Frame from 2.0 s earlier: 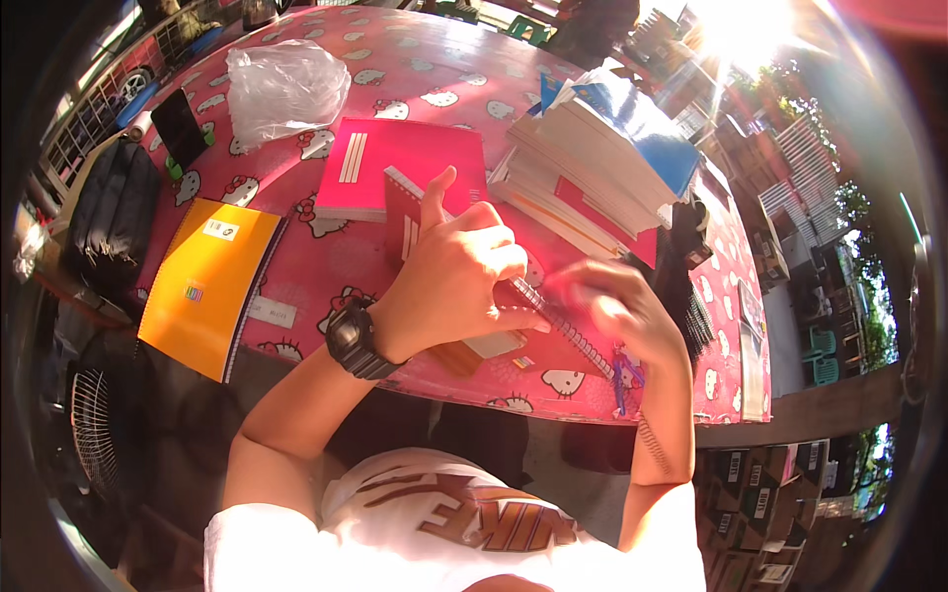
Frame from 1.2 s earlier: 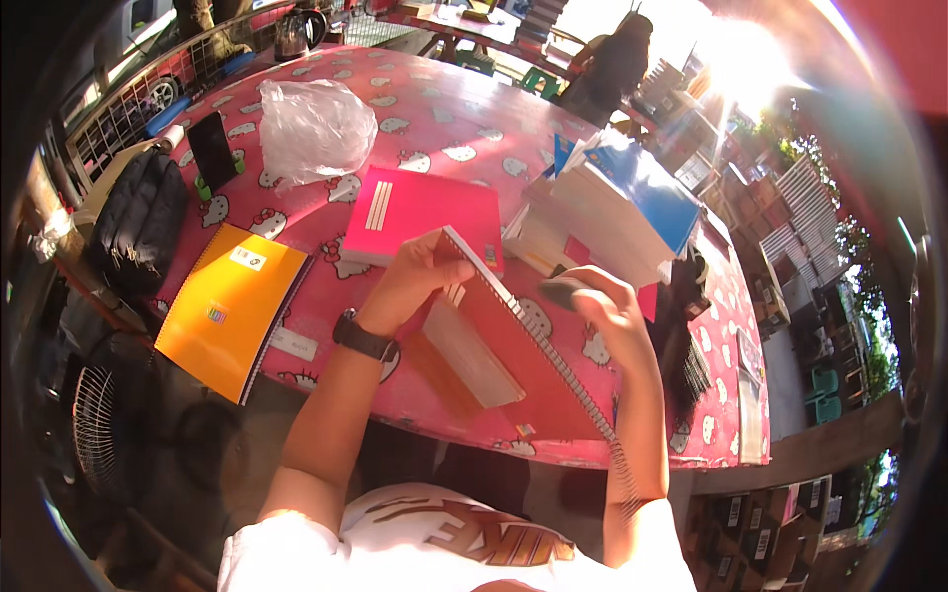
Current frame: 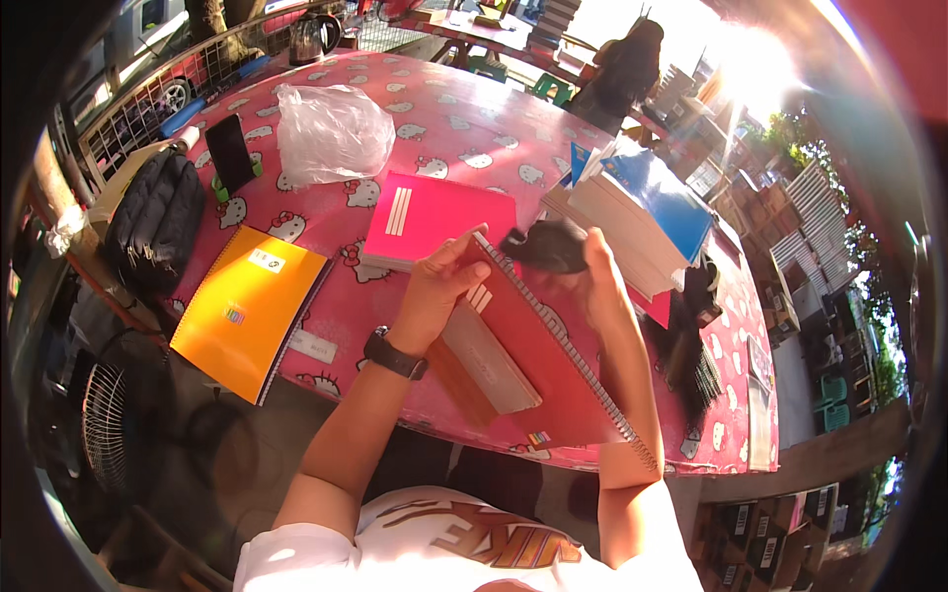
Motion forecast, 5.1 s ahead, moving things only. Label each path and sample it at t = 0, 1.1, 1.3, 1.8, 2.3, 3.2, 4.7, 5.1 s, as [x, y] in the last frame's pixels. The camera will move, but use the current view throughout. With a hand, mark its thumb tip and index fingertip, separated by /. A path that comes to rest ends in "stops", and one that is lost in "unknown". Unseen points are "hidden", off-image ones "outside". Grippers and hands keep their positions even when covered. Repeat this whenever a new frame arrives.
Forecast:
brown spiral notebook: [524, 352] [533, 328] [512, 330] [477, 303] [251, 314] [256, 299] stops
black rubber pad: [548, 246] hidden hidden hidden [580, 308] stops
clear plastic bag: [333, 133] [333, 133] [333, 133] [333, 133] [333, 133] [333, 133] [322, 132] [312, 143]
left hand: [485, 261]/[480, 224] [472, 313]/[469, 301] [483, 314]/[476, 303] [468, 288]/[457, 268] [213, 396]/[237, 383] [416, 255]/[414, 230] [326, 168]/[328, 145] [226, 189]/[205, 177]
right hand: [543, 239]/[524, 247] [495, 328]/[493, 302] [499, 317]/[504, 301] [478, 280]/[474, 234] [583, 278]/[579, 262] [608, 372]/[607, 362] [579, 338]/[601, 305] [582, 336]/[606, 313]

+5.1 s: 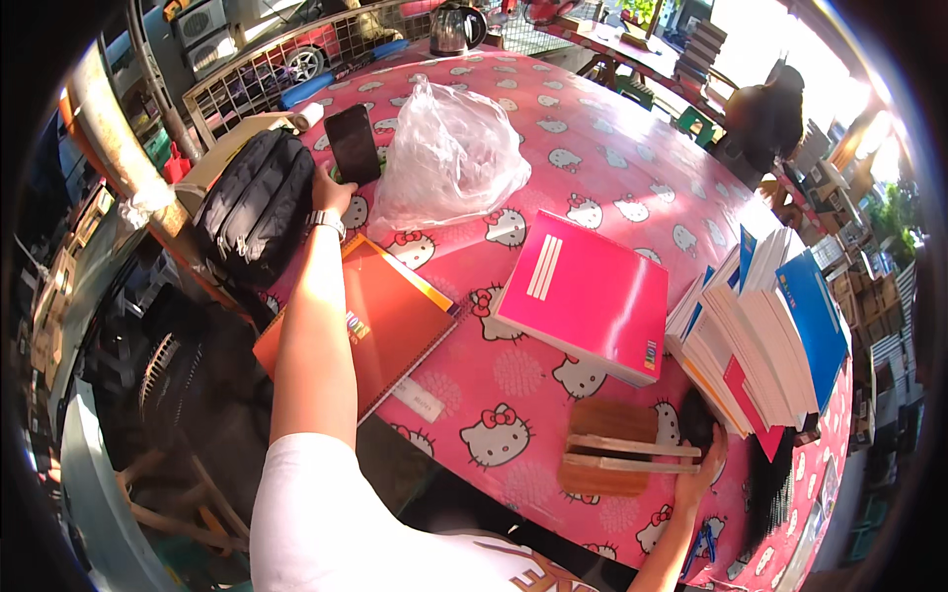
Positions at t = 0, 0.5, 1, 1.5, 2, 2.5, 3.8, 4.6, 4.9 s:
pink notebook: [585, 293] [585, 293] [585, 293] [585, 293] [594, 292] [596, 287] [655, 457] [701, 391] [692, 395]
black phone on green stand: [353, 145] [329, 125] [382, 158] [376, 157] [403, 169] stops
left hand: [349, 181]/[326, 163] [343, 166]/[328, 164] [381, 201]/[370, 175] [372, 155]/[346, 133] [592, 353]/[605, 328] [578, 342]/[591, 319] [634, 508]/[662, 505] [672, 447]/[670, 407] [658, 455]/[655, 422]
right hand: [687, 442]/[718, 424] [686, 442]/[716, 424] [687, 444]/[718, 425] [681, 439]/[712, 418] [679, 438]/[713, 420] [680, 438]/[710, 420] [735, 459]/[713, 446] [739, 444]/[750, 427] [732, 444]/[742, 430]

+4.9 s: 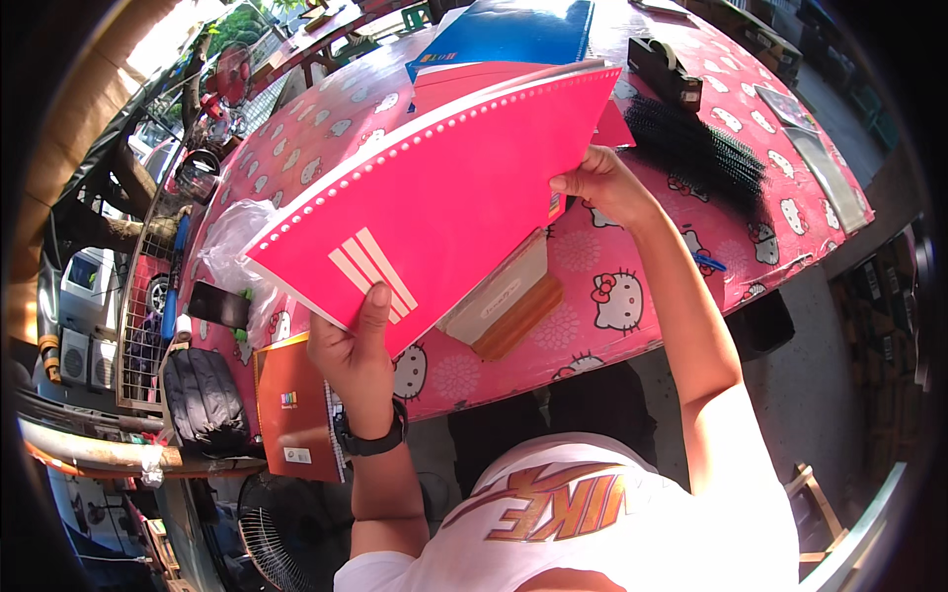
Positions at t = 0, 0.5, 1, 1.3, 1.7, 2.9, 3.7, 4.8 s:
pink notebook: [441, 204] [459, 283] [447, 292] [452, 299] [527, 295] [460, 272] [455, 277] [429, 283]
black spiral binding coil: hidden hidden hidden hidden [725, 166] [661, 289] [666, 285] [644, 331]
left hand: [377, 286]/[360, 271] [360, 309]/[348, 284] [298, 278]/[318, 266] [301, 262]/[310, 234] [333, 393]/[332, 289] [601, 270]/[587, 250] [598, 286]/[593, 233] [584, 314]/[572, 296]
right hand: [552, 181]/[540, 163] [555, 304]/[562, 231] [662, 167]/[664, 157] [673, 196]/[684, 179] [684, 158]/[688, 149] [645, 295]/[631, 257] [632, 291]/[626, 261] [609, 246]/[599, 217]

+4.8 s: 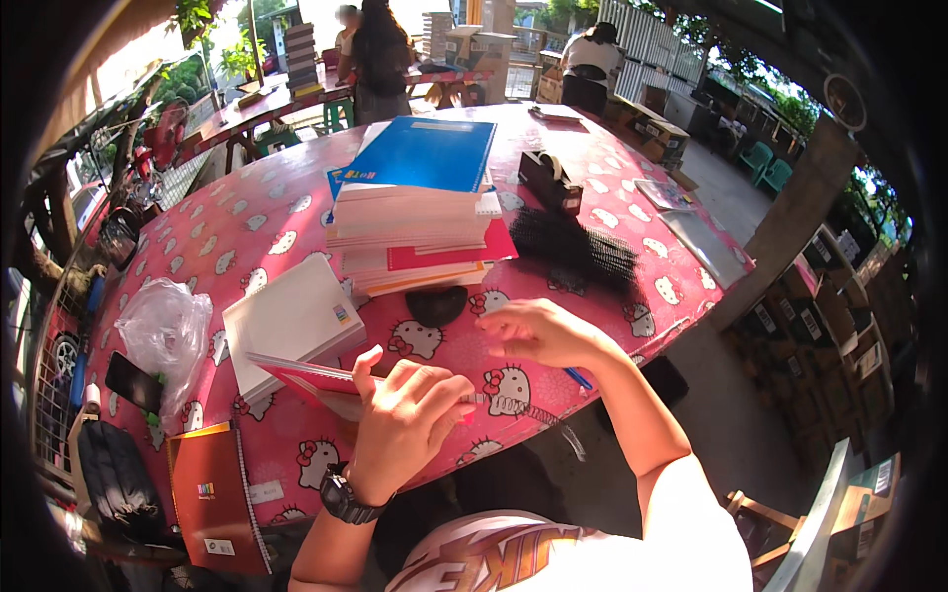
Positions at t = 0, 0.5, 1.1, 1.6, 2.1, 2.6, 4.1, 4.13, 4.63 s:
pink notebook: [344, 388] [380, 408] [380, 408] [380, 408] [380, 408] [380, 408] [341, 400] stops
black rubber pad: [436, 305] [436, 305] hidden hidden hidden hidden [420, 309] [424, 309] [497, 366]
left hand: [476, 406]/[465, 393] outside unknown
right hand: [493, 349]/[483, 326] outside/[683, 591] outside [788, 513]/[772, 526] [546, 541]/[551, 536] [524, 523]/[526, 522] [433, 315]/[434, 286] [440, 315]/[442, 291] [518, 380]/[501, 340]

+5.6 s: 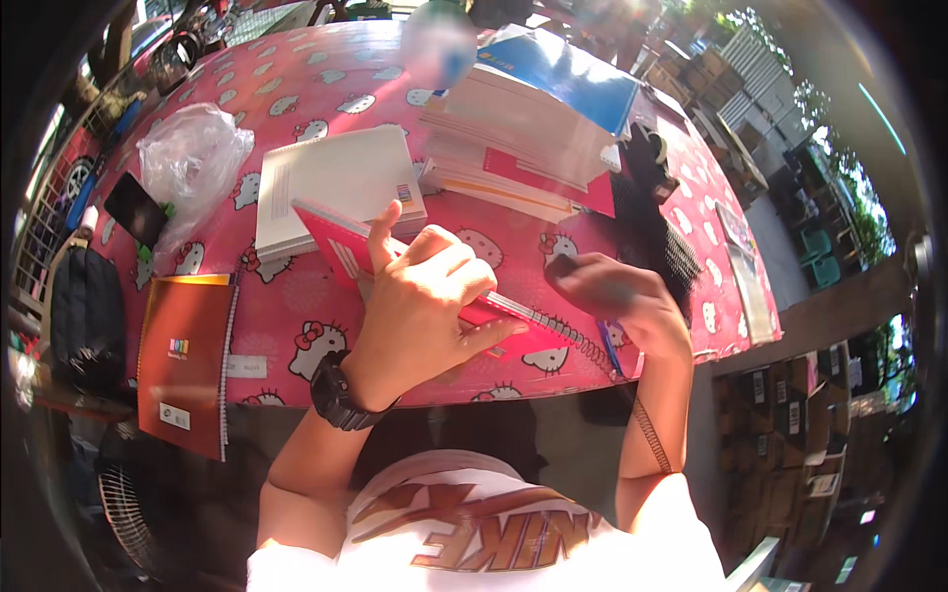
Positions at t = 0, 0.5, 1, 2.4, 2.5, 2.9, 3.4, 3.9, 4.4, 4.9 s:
pink notebook: [415, 284] [458, 281] [481, 282] [484, 291] [480, 292] [483, 291] [487, 292] [443, 274] [481, 281] [511, 279]
black rubber pad: [585, 284] [587, 293] [534, 279] [484, 202] [462, 238] [453, 199] [502, 244] [515, 252] [527, 260] [527, 260]
black spiral binding coil: [595, 355] [593, 342] [563, 332] [525, 310] [501, 314] [497, 309] [499, 286] [469, 255] [552, 277] [527, 268]
left hand: [516, 324]/[478, 295] [510, 312]/[480, 256] [520, 311]/[448, 165] [389, 237]/[374, 207] [384, 238]/[371, 208] [353, 231]/[349, 199] [379, 262]/[375, 226] [395, 301]/[382, 284] [352, 307]/[351, 316] [368, 300]/[364, 281]
right hand: [594, 306]/[560, 287] [592, 273]/[557, 262] [565, 257]/[524, 240] [472, 228]/[465, 208] [484, 217]/[450, 202] [452, 199]/[427, 204] [480, 264]/[491, 232] [544, 289]/[558, 219] [363, 320]/[373, 291] [369, 318]/[367, 284]

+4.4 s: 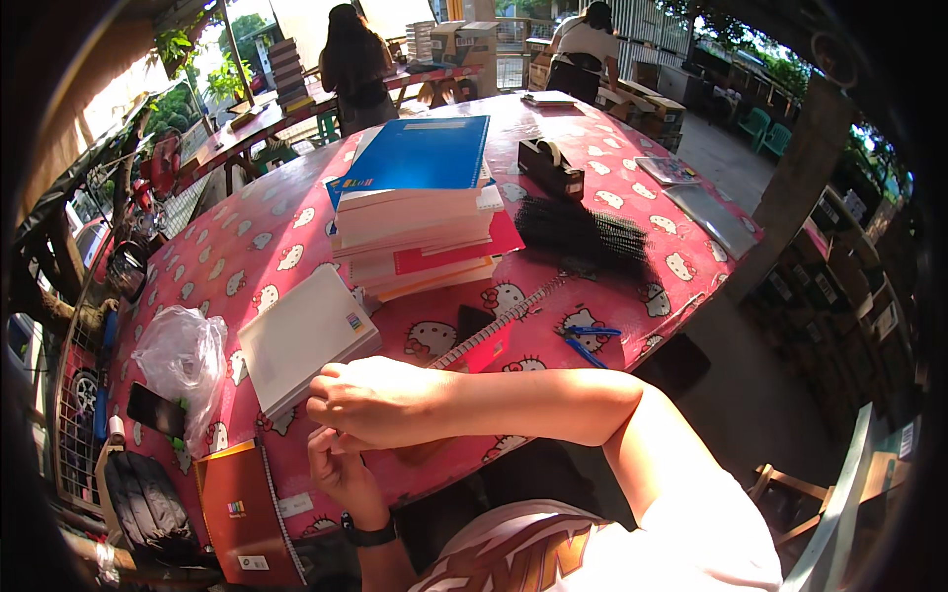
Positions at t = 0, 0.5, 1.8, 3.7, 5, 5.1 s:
pink notebook: [452, 360] [415, 376] [208, 513] [227, 524] [237, 513] [237, 513]
black spiral binding coil: [477, 337] [426, 355] [229, 493] [264, 491] [269, 497] [269, 497]
small white label strip: [295, 505] [295, 505] [295, 505] [295, 505] [327, 317] [338, 321]
left hand: [338, 434]/[342, 441] [345, 425]/[339, 411] [171, 582]/[157, 560] [256, 447]/[226, 446] [331, 353]/[333, 329] [334, 354]/[338, 334]
right hand: [344, 442]/[340, 418] [345, 438]/[331, 416] [460, 399]/[442, 371] unknown

